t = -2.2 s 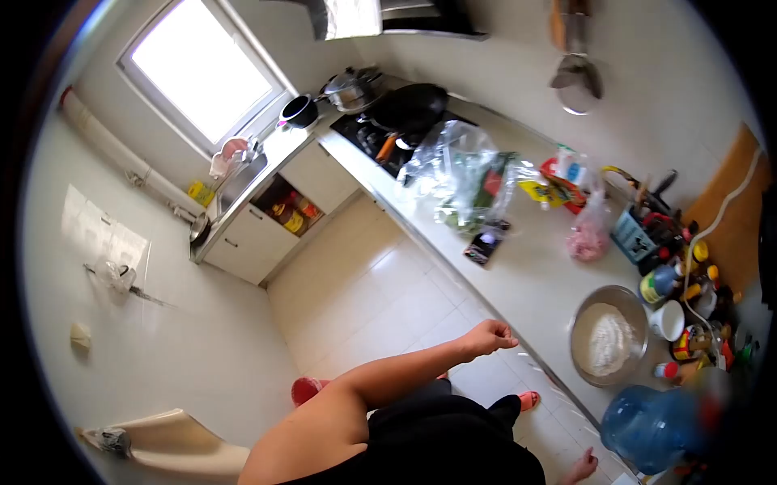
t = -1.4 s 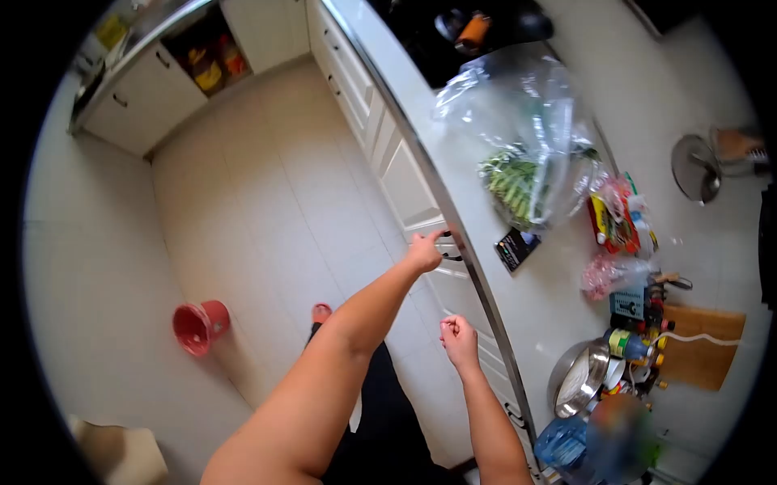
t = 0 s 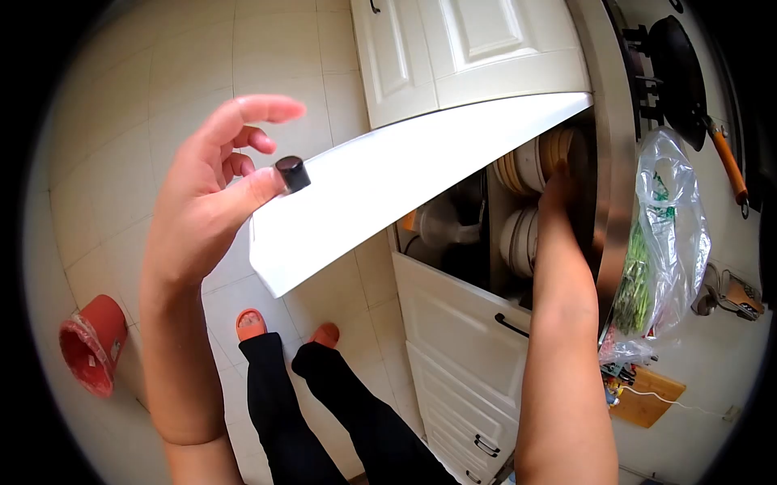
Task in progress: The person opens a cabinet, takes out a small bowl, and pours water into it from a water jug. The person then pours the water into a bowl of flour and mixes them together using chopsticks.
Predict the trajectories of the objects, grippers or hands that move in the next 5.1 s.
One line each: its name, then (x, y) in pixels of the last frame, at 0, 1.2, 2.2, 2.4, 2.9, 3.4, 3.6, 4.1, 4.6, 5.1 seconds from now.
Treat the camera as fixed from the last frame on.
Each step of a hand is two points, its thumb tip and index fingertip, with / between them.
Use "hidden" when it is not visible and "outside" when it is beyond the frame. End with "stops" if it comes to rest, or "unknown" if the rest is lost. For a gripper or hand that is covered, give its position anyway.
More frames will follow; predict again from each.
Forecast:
white cabinet door: (395, 176) (380, 59) (380, 59) (380, 59) (380, 59) (380, 59) (380, 59) (403, 71) (468, 213) (543, 293)
small yellow and white bowl: (571, 154) (572, 153) (573, 231) (560, 233) (551, 233) hidden hidden hidden hidden hidden
small yellow and white bowl: hidden hidden (563, 158) (563, 158) (563, 158) (560, 155) (569, 155) (504, 207) (573, 425) (564, 457)
left hand: (287, 182)/(299, 147) (411, 285)/(403, 287) (382, 272)/(377, 269) (379, 271)/(375, 268) (384, 272)/(380, 269) (369, 274)/(366, 271) (364, 268)/(363, 267) unknown
right hand: (554, 165)/(560, 171) (593, 178)/(590, 178) (590, 223)/(587, 221) (574, 238)/(571, 238) (568, 234)/(565, 233) (590, 172)/(588, 168) (585, 178)/(583, 174) (516, 237)/(516, 241) (578, 427)/(576, 430) (558, 464)/(555, 469)

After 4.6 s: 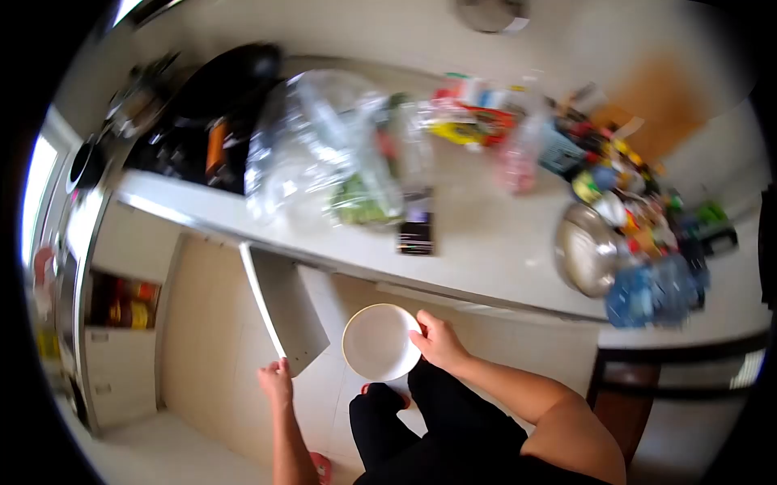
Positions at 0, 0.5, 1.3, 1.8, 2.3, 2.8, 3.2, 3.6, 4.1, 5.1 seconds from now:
white cabinet door: (285, 306) (338, 283) (338, 283) (338, 283) (338, 283) (338, 283) hidden hidden hidden hidden
small yellow and white bowl: (381, 342) (527, 325) (520, 254) stops
large blue water jug: (653, 292) (653, 292) (653, 292) (651, 290) (652, 307) (620, 346) (536, 373) (487, 365) (479, 355) (471, 358)
left hand: (283, 360)/(280, 368) (477, 356)/(477, 353) (564, 316)/(560, 316) (641, 299)/(641, 278) (646, 321)/(643, 308) (606, 372)/(606, 352) (527, 415)/(524, 394) (483, 403)/(473, 382) (482, 390)/(468, 369) (473, 399)/(456, 376)
right hand: (412, 332)/(423, 331) (550, 327)/(556, 332) (598, 306)/(595, 309) (683, 311)/(680, 306) (696, 290)/(679, 281) (680, 321)/(656, 308) (601, 328)/(574, 316) (536, 315)/(508, 316) (521, 308)/(500, 312) (506, 313)/(490, 320)

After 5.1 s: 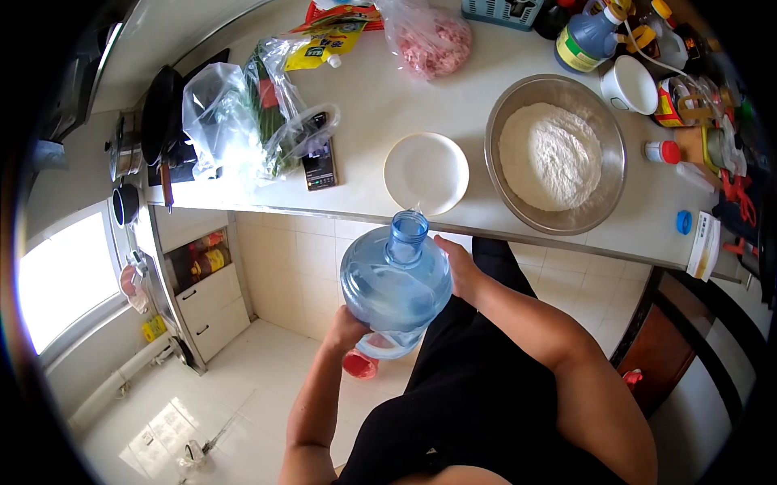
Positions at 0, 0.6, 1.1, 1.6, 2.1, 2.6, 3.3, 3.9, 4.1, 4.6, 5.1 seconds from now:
large blue water jug: (395, 283) (395, 284) (396, 285) (396, 287) (396, 286) (395, 285) (395, 287) (393, 284) (391, 287) (444, 324) (647, 319)
left hand: (380, 327)/(375, 299) (382, 329)/(377, 306) (382, 327)/(378, 311) (383, 328)/(377, 313) (382, 328)/(376, 311) (384, 329)/(378, 311) (384, 330)/(378, 310) (378, 331)/(374, 317) (376, 336)/(371, 317) (414, 371)/(413, 353) (614, 349)/(623, 329)
right hand: (433, 236)/(413, 244) (431, 237)/(411, 245) (431, 238)/(411, 246) (431, 238)/(410, 247) (430, 237)/(410, 246) (428, 238)/(412, 247) (431, 237)/(412, 247) (431, 234)/(411, 245) (435, 233)/(416, 243) (546, 314)/(517, 300) (722, 342)/(706, 313)

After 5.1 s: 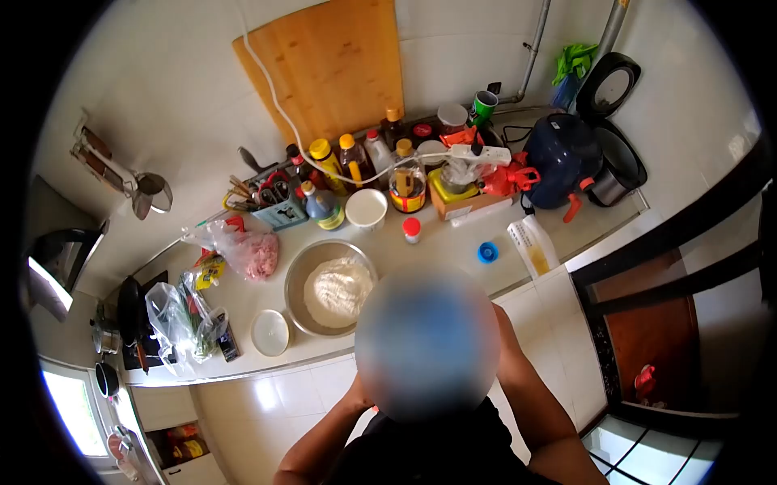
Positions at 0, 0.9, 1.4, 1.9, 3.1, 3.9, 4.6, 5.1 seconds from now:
small yellow and white bowl: (271, 332) (271, 332) (271, 332) (271, 332) (271, 332) (270, 332) (274, 334) (257, 324)
large blue water jug: (426, 343) (493, 247) (485, 250) stops
pair of dark green chopsticks: hidden hidden hidden (235, 192) (298, 299) (349, 279) (359, 290) (358, 292)
left hand: (403, 378)/(403, 361) (468, 268)/(465, 259) (290, 291)/(293, 281) (243, 360)/(246, 359) (291, 283)/(297, 286) (269, 350)/(274, 340) (274, 354)/(276, 338) (252, 345)/(258, 326)
right hand: (474, 298)/(455, 297) (532, 200)/(516, 203) (386, 235)/(387, 227) (239, 214)/(241, 202) (306, 322)/(302, 284) (345, 273)/(345, 273) (355, 283)/(358, 282) (352, 285)/(356, 285)

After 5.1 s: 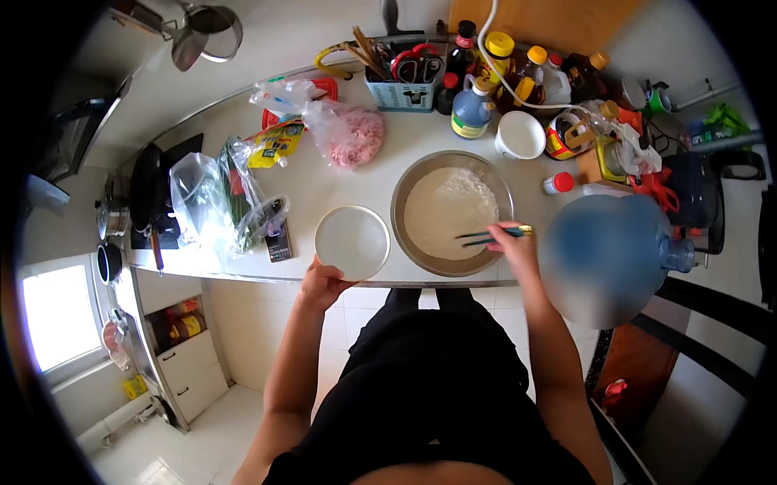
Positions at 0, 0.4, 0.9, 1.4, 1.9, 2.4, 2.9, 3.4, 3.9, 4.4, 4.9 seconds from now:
small yellow and white bowl: (352, 242) (412, 225) (454, 210) (436, 207) (442, 232) (431, 206) (443, 188) (464, 203) (439, 237) (429, 216) (421, 212)
pair of dark green chopsticks: (494, 235) (518, 225) (518, 233) (510, 228) (523, 229) (523, 194) (492, 219) (544, 245) (512, 248) (522, 218) (505, 227)
left hand: (342, 272)/(349, 244) (394, 250)/(400, 222) (430, 232)/(434, 198) (417, 230)/(422, 205) (421, 253)/(426, 226) (411, 230)/(416, 205) (421, 210)/(426, 189) (440, 219)/(445, 195) (411, 252)/(415, 220) (408, 239)/(410, 210) (402, 235)/(402, 205)
right hand: (491, 226)/(491, 225) (512, 214)/(510, 215) (514, 221)/(511, 224) (502, 224)/(503, 224) (516, 218)/(518, 219) (523, 186)/(522, 189) (488, 213)/(488, 213) (547, 238)/(544, 238) (507, 245)/(509, 242) (513, 212)/(513, 211) (497, 219)/(497, 219)

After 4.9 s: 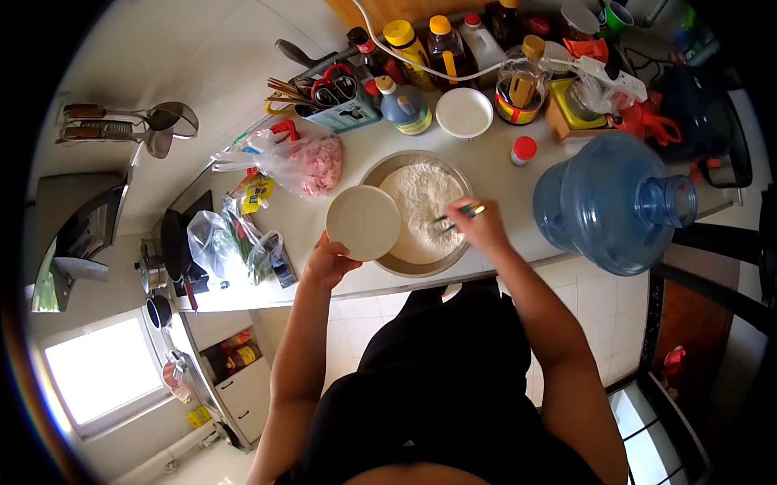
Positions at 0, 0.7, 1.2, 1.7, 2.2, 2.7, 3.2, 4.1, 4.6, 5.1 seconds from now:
small yellow and white bowl: (363, 223) (364, 207) (364, 203) (371, 219) (378, 211) (393, 194) (391, 236) (369, 243) (367, 243) (365, 235)
pair of dark green chopsticks: (459, 216) (442, 223) (432, 192) (441, 240) (447, 182) (490, 231) (484, 235) (452, 194) (450, 203) (428, 209)
left hand: (350, 249)/(352, 220) (348, 233)/(358, 213) (350, 228)/(361, 210) (352, 241)/(362, 218) (360, 234)/(366, 211) (371, 216)/(372, 192) (362, 253)/(369, 223) (346, 265)/(354, 234) (345, 261)/(350, 230) (342, 255)/(350, 227)
right hand: (447, 211)/(449, 210) (434, 220)/(438, 219) (428, 183)/(430, 184) (432, 239)/(434, 235) (440, 175)/(443, 174) (484, 226)/(486, 223) (476, 228)/(479, 227) (443, 186)/(446, 186) (440, 199)/(444, 197) (417, 200)/(418, 202)

